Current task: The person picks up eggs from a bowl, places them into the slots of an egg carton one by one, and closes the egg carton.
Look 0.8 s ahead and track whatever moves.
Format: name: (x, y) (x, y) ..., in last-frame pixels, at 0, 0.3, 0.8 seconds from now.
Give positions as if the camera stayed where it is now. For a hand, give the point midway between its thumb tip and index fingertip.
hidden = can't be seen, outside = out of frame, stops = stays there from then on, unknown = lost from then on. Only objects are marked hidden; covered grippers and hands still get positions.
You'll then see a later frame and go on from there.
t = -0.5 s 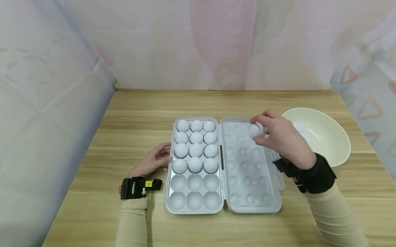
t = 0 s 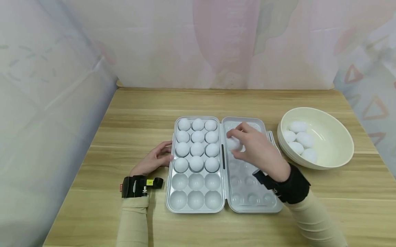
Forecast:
white egg: (234, 143) (217, 156) (192, 172)
right hand: (226, 145) (209, 157) (186, 174)

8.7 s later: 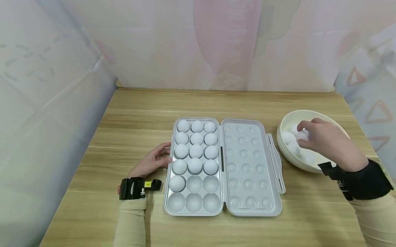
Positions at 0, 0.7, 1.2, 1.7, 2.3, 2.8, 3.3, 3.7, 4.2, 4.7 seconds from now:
white egg: (303, 138) (283, 140) (262, 148) (241, 153) (216, 165) (195, 181) (192, 184) stops
right hand: (294, 136) (274, 140) (251, 149) (233, 154) (207, 167) (187, 184) (184, 187) stops

